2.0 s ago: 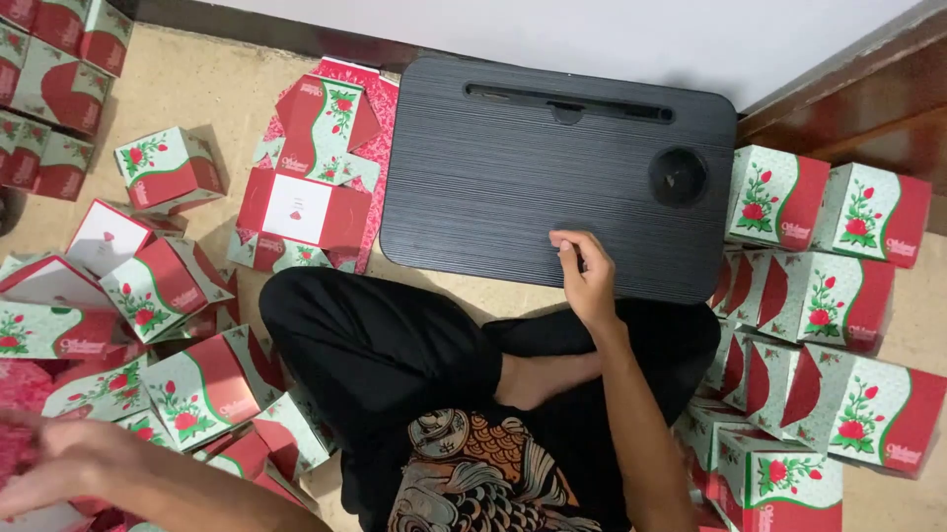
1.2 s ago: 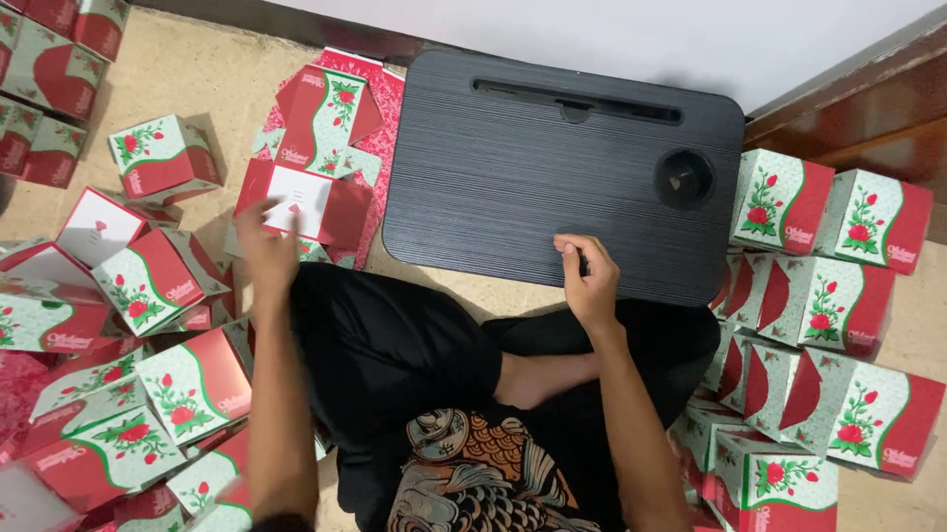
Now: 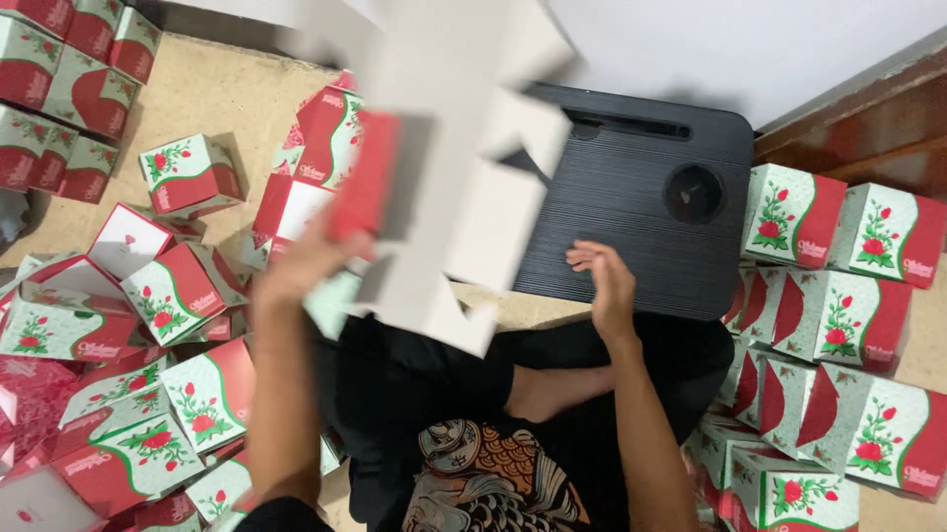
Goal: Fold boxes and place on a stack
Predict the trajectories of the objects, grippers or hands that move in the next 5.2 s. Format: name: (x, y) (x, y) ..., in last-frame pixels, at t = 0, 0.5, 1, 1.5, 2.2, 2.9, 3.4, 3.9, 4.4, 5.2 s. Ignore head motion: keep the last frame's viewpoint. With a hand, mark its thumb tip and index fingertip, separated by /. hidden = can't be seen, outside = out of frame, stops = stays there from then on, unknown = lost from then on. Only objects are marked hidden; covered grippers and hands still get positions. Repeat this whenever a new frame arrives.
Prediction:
red and green rose-print box: (429, 170) (565, 267) (566, 260) (561, 255) (552, 258) (557, 261) (559, 256) (553, 245) (558, 244) (567, 227)
left hand: (398, 229)/(360, 185) (435, 282)/(453, 286) (486, 293)/(513, 253) (563, 186)/(567, 155) (564, 196)/(568, 116) (561, 190)/(553, 129) (533, 147)/(497, 103) (558, 172)/(552, 148) (552, 182)/(567, 147) (566, 206)/(541, 154)
right hand: (600, 254)/(576, 244) (626, 267)/(651, 238) (626, 248)/(664, 213) (616, 182)/(648, 136) (589, 138)/(583, 116) (573, 158)/(567, 126) (633, 163)/(653, 158) (568, 169)/(586, 135) (569, 160)/(582, 151) (598, 107)/(609, 74)

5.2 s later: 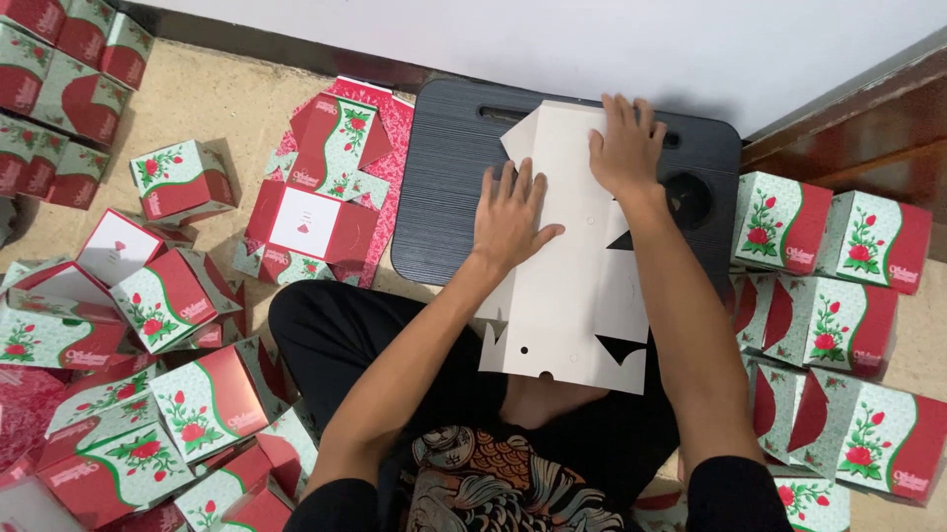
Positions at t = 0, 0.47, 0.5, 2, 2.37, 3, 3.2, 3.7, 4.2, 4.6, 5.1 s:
red and green rose-print box: (565, 248) (555, 241) (555, 245) (559, 241) (559, 225) (551, 244) (549, 242) (552, 249) (555, 222) (559, 206) (560, 205)
left hand: (563, 227)/(538, 176) (553, 213)/(551, 191) (553, 213)/(552, 190) (548, 194)/(545, 172) (552, 214)/(552, 192) (539, 199)/(540, 171) (480, 179)/(488, 174) (555, 197)/(559, 174) (490, 119)/(481, 105) (508, 149)/(504, 151) (540, 187)/(551, 184)
right hand: (595, 130)/(605, 97) (592, 143)/(599, 141) (584, 157)/(594, 156) (562, 261)/(569, 199) (640, 131)/(644, 116) (614, 185)/(594, 157) (610, 189)/(590, 173) (612, 230)/(585, 190) (640, 169)/(649, 145) (645, 176)/(666, 200) (564, 197)/(563, 190)

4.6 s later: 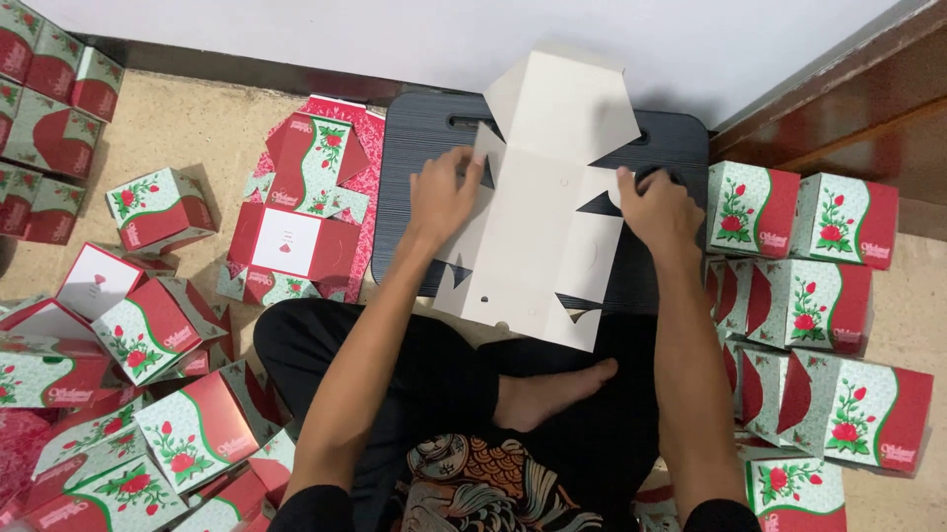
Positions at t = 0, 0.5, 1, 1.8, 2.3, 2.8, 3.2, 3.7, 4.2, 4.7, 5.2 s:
red and green rose-print box: (536, 207) (536, 205) (550, 204) (549, 203) (551, 206) (551, 200) (544, 203) (545, 195) (547, 193) (510, 201) (518, 188)
left hand: (479, 155)/(477, 157) (514, 190)/(526, 186) (467, 210)/(453, 232) (486, 258)/(480, 230) (513, 355)/(514, 313) (477, 330)/(532, 293) (475, 301)/(473, 263) (483, 240)/(463, 218) (476, 254)/(471, 225) (561, 327)/(520, 270) (479, 265)/(489, 257)
right hand: (617, 171)/(640, 193) (538, 198)/(538, 191) (637, 243)/(640, 251) (579, 268)/(613, 223) (564, 342)/(559, 308) (579, 345)/(576, 284) (589, 334)/(609, 296) (607, 262)/(619, 296) (606, 271)/(626, 303) (635, 301)/(584, 293) (594, 212)/(584, 202)

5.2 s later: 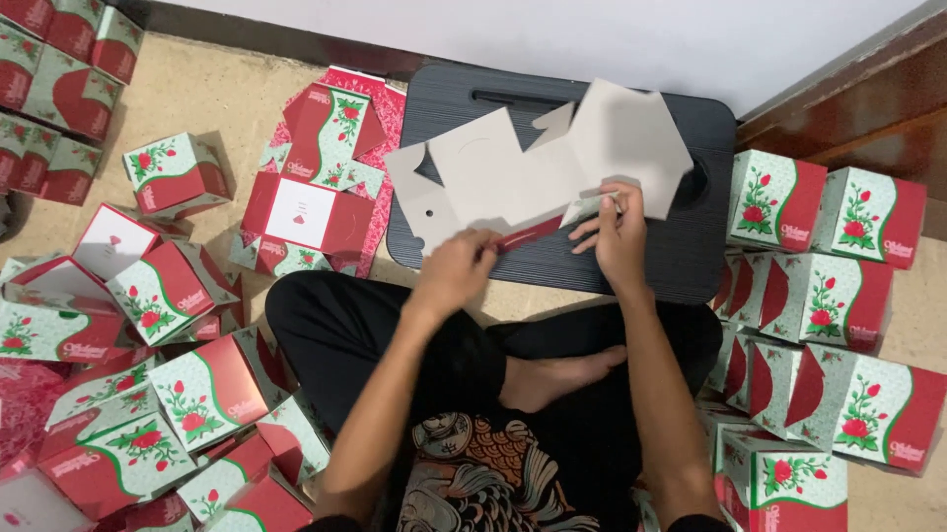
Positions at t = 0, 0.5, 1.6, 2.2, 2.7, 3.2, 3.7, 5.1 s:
red and green rose-print box: (536, 174) (579, 185) (580, 189) (589, 174) (590, 173) (579, 168) (576, 170) (589, 192)
left hand: (492, 252)/(501, 244) (535, 236)/(523, 236) (537, 248)/(532, 239) (544, 206)/(557, 200) (552, 225)/(559, 217) (551, 219)/(549, 215) (481, 240)/(482, 229) (446, 234)/(475, 210)
right hand: (612, 203)/(603, 193) (593, 234)/(593, 214) (578, 249)/(551, 232) (595, 250)/(583, 200) (600, 228)/(594, 210) (587, 235)/(575, 215) (585, 234)/(571, 208) (616, 207)/(616, 198)

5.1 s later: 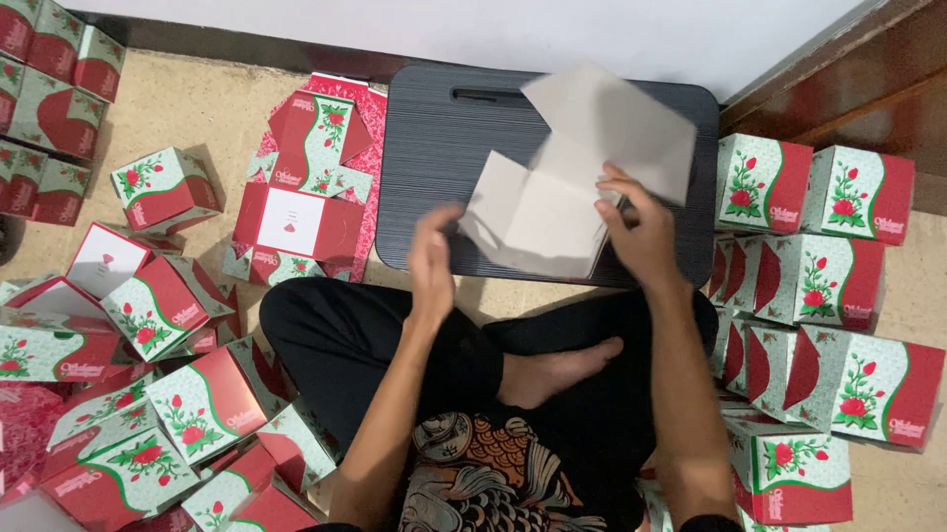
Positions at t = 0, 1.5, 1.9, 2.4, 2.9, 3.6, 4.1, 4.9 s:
red and green rose-print box: (574, 185) (563, 180) (556, 180) (548, 183) (541, 172) (545, 184) (546, 183) (575, 179)
left hand: (433, 234)/(461, 208) (552, 257)/(566, 209) (535, 226)/(537, 218) (542, 222)/(544, 235) (540, 236)/(575, 211) (498, 235)/(499, 223) (496, 234)/(510, 219) (497, 218)/(498, 176)
right hand: (602, 199)/(601, 190) (562, 247)/(569, 245) (618, 235)/(613, 234) (583, 228)/(578, 210) (566, 229)/(575, 222) (555, 239)/(545, 216) (538, 250)/(533, 234) (551, 262)/(526, 257)

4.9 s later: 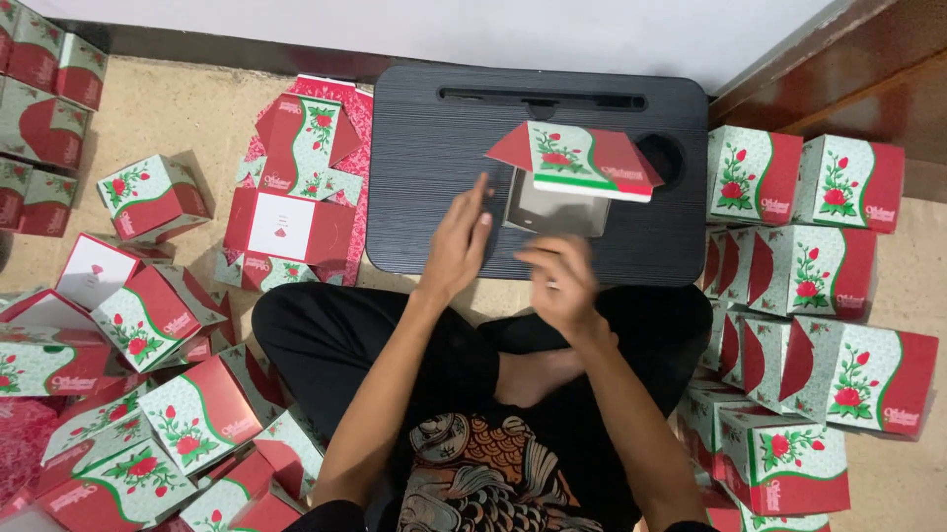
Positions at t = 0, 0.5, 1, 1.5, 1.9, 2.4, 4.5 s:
red and green rose-print box: (562, 174) (567, 178) (561, 175) (555, 177) (552, 182) (541, 187) (890, 188)
left hand: (486, 216)/(485, 174) (510, 158)/(510, 148) (502, 190)/(510, 157) (522, 220)/(506, 172) (512, 224)/(515, 200) (506, 210)/(489, 156) (353, 270)/(334, 228)
right hand: (541, 259)/(516, 255) (642, 170)/(650, 144) (609, 207)/(611, 170) (584, 232)/(594, 188) (584, 227)/(587, 196) (567, 213)/(583, 174) unknown

